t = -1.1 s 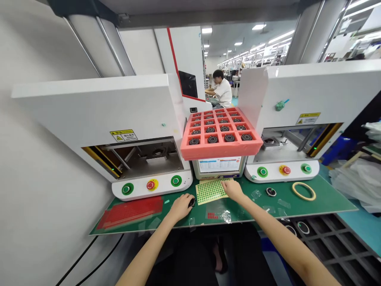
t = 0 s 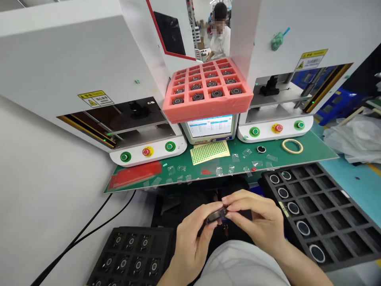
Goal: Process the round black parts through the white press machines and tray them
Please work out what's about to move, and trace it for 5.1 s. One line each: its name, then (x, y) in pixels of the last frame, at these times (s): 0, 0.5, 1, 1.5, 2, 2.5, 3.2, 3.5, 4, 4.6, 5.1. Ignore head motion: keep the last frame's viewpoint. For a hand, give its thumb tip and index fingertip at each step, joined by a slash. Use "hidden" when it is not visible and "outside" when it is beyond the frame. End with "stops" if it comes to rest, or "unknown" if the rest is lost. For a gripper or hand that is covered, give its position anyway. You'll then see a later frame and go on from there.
round black part: (217, 214) (220, 225) (220, 224) (222, 226) (220, 228) (222, 226) (222, 221) (221, 215) (198, 182) (205, 190) (198, 185)
left hand: (214, 222)/(223, 208) (215, 230)/(228, 215) (216, 231)/(227, 215) (219, 232)/(230, 218) (217, 236)/(228, 219) (216, 236)/(227, 218) (219, 231)/(229, 213) (219, 224)/(227, 207) (197, 188)/(197, 177) (201, 198)/(204, 181) (199, 183)/(201, 179)
right hand: (227, 213)/(226, 214) (230, 226)/(229, 225) (229, 224)/(229, 219) (232, 230)/(233, 228) (232, 232)/(231, 227) (235, 227)/(234, 228) (235, 220)/(230, 221) (235, 215)/(229, 217) (211, 234)/(210, 235) (202, 247)/(207, 232) (221, 180)/(220, 179)

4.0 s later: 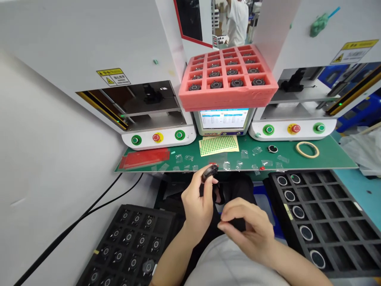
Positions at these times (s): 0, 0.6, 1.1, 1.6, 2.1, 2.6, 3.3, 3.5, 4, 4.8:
round black part: (210, 172) (218, 181) (208, 175) (209, 182) (216, 172) (218, 172) (223, 195) (223, 200) (224, 208) (230, 202)
small clear plastic film: hidden hidden hidden hidden (239, 164) (254, 172) (230, 186) (229, 192) (224, 200) hidden
left hand: (208, 178)/(209, 167) (212, 189)/(218, 172) (209, 174)/(210, 170) (210, 179)/(213, 181) (218, 168)/(220, 170) (218, 170)/(220, 170) (227, 187)/(227, 197) (229, 190)/(230, 205) (226, 184)/(234, 212) (235, 191)/(237, 193)
right hand: (222, 225)/(222, 226) (210, 236)/(216, 222) (229, 174)/(227, 173) (227, 165)/(227, 165) (241, 162)/(237, 161) (256, 172)/(252, 174) (238, 199)/(231, 195) (238, 208)/(230, 204) (235, 220)/(231, 218) (238, 216)/(232, 203)

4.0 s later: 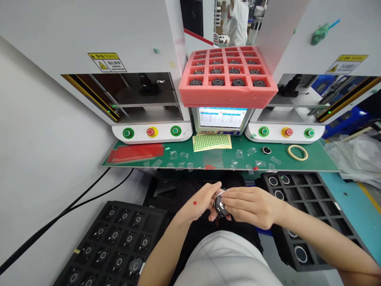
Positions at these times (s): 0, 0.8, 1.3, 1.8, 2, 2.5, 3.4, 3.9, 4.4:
round black part: (221, 206) (226, 200) (276, 195) (305, 201) (292, 202) (246, 200) (193, 182) (184, 189) (188, 180)
left hand: (224, 182)/(230, 209) (232, 189)/(233, 191) (248, 191)/(240, 192) (209, 206)/(201, 210) (228, 202)/(223, 204) (249, 199)/(248, 200) (193, 178)/(195, 179) (186, 176)/(186, 186) (190, 170)/(194, 173)
right hand: (232, 218)/(228, 215) (234, 213)/(227, 201) (280, 198)/(273, 192) (308, 200)/(305, 200) (296, 202)/(294, 201) (246, 199)/(245, 197) (198, 150)/(199, 145) (196, 154)/(197, 149) (197, 155)/(199, 152)

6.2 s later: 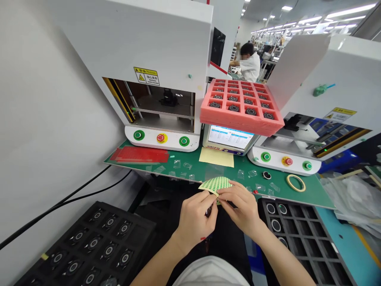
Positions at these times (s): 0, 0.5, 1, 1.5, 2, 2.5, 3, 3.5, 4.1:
round black part: (209, 211) (210, 213) (210, 213) (213, 166) (221, 178) (230, 192) (237, 203) (236, 195) (236, 195)
yellow sheet of green dot stickers: (217, 186) (217, 186) (221, 185) (243, 170) (224, 162) (234, 163) stops
left hand: (213, 199)/(217, 206) (214, 202)/(217, 208) (215, 202)/(218, 209) (223, 165)/(219, 173) (211, 154)/(209, 156) (232, 194)/(227, 185) (237, 208)/(238, 198) (240, 196)/(236, 186) (234, 196)/(236, 188)
right hand: (221, 199)/(219, 201) (222, 200)/(220, 202) (223, 203)/(218, 204) (266, 214)/(264, 212) (266, 211)/(263, 211) (252, 203)/(250, 206) (242, 207)/(242, 209) (241, 207)/(238, 208) (239, 203)/(237, 205)

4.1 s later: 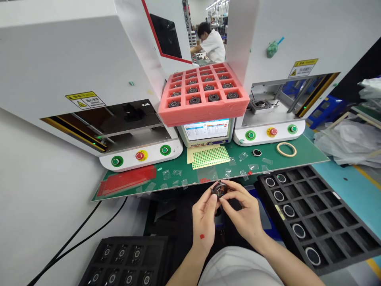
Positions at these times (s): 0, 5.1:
round black part with silver rim: (260, 103) (260, 146)
right hand: (223, 198)/(221, 201) (264, 149)/(264, 141)

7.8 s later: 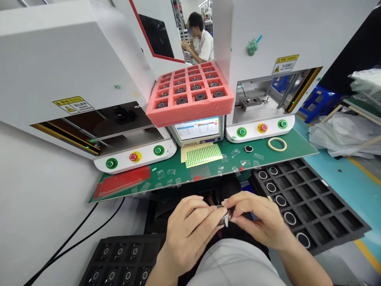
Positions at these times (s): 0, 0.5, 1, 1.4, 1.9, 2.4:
round black part with silver rim: (224, 215) (222, 215) (180, 188) (162, 86) (204, 55) (207, 61)
left hand: (218, 222)/(225, 212) (216, 218)/(222, 210) (178, 192)/(182, 185) (163, 79)/(161, 89) (202, 56)/(200, 59) (206, 53)/(205, 64)
right hand: (232, 219)/(232, 220) (233, 215)/(229, 217) (232, 208)/(228, 210) (222, 198)/(220, 203) (224, 192)/(222, 196) (225, 192)/(222, 196)

